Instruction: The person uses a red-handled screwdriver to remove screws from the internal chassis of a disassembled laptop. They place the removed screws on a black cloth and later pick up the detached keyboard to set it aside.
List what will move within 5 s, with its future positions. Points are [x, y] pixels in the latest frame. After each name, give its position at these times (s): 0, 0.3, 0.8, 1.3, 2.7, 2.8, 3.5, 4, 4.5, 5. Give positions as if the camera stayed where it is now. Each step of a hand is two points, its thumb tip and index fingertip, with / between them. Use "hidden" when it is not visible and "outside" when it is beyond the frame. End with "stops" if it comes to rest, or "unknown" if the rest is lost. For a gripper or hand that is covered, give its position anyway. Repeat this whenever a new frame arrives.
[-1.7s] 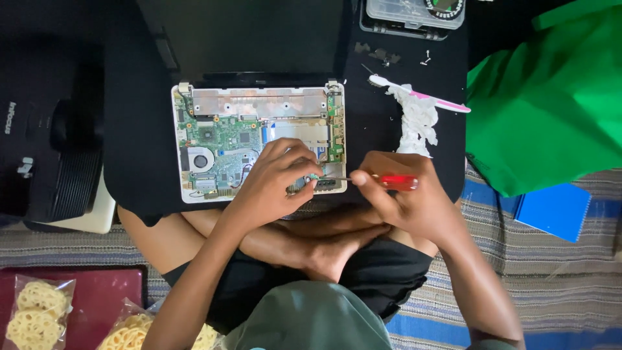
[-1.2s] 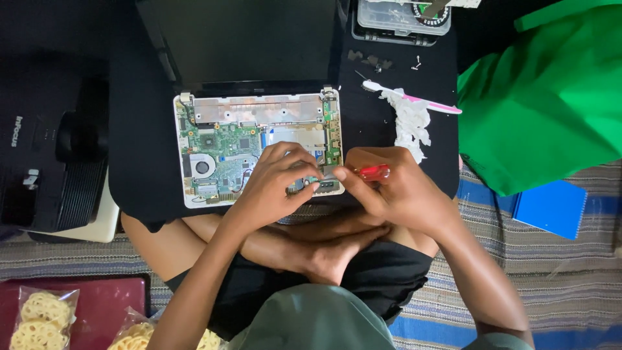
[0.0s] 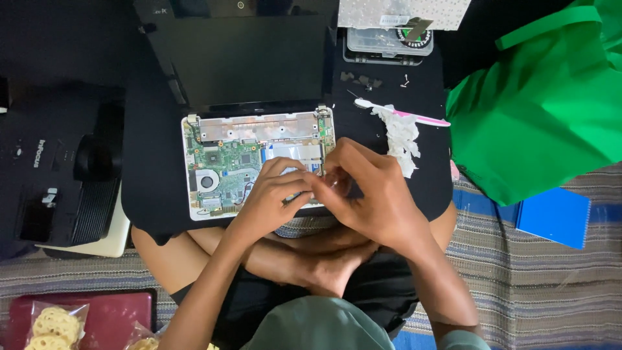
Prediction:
red-handled screwdriver: [332, 179] [327, 187] hidden hidden [328, 174] [326, 176] [346, 195] [344, 187] [342, 180] hidden
right hand: [309, 180]/[332, 181] [335, 197]/[311, 169] [307, 173]/[346, 193] [301, 204]/[311, 188] [338, 178]/[327, 164] [330, 183]/[328, 169] [320, 176]/[363, 201] [328, 213]/[317, 195] [323, 161]/[366, 188] [329, 205]/[308, 188]

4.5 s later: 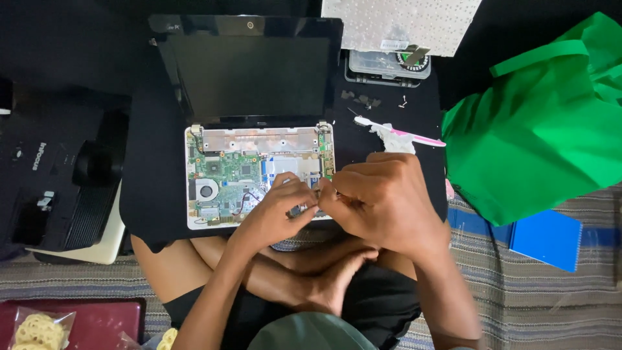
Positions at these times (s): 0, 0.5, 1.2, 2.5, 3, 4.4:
red-handled screwdriver: [340, 197] hidden hidden hidden hidden [324, 204]
right hand: [322, 178]/[362, 207] [326, 222]/[307, 204] [313, 215]/[310, 190] [331, 214]/[308, 199] [338, 223]/[322, 217] [325, 208]/[331, 200]

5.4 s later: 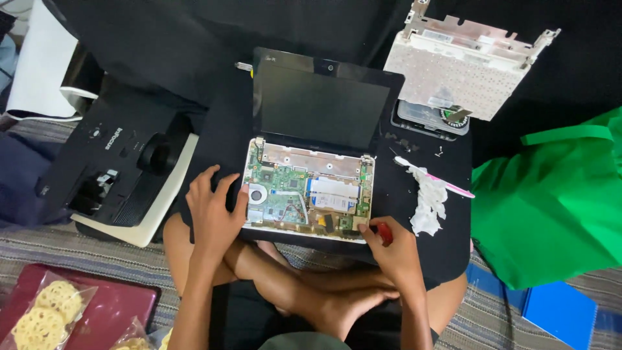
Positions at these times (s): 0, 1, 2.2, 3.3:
red-handled screwdriver: [382, 231] [377, 161] [383, 160] [372, 169]
left hand: [244, 189]/[238, 176] [258, 93]/[272, 108] [257, 92]/[272, 106] [349, 169]/[354, 162]
right hand: [362, 226]/[366, 233] [366, 158]/[361, 149] [371, 158]/[369, 146] [359, 167]/[368, 148]

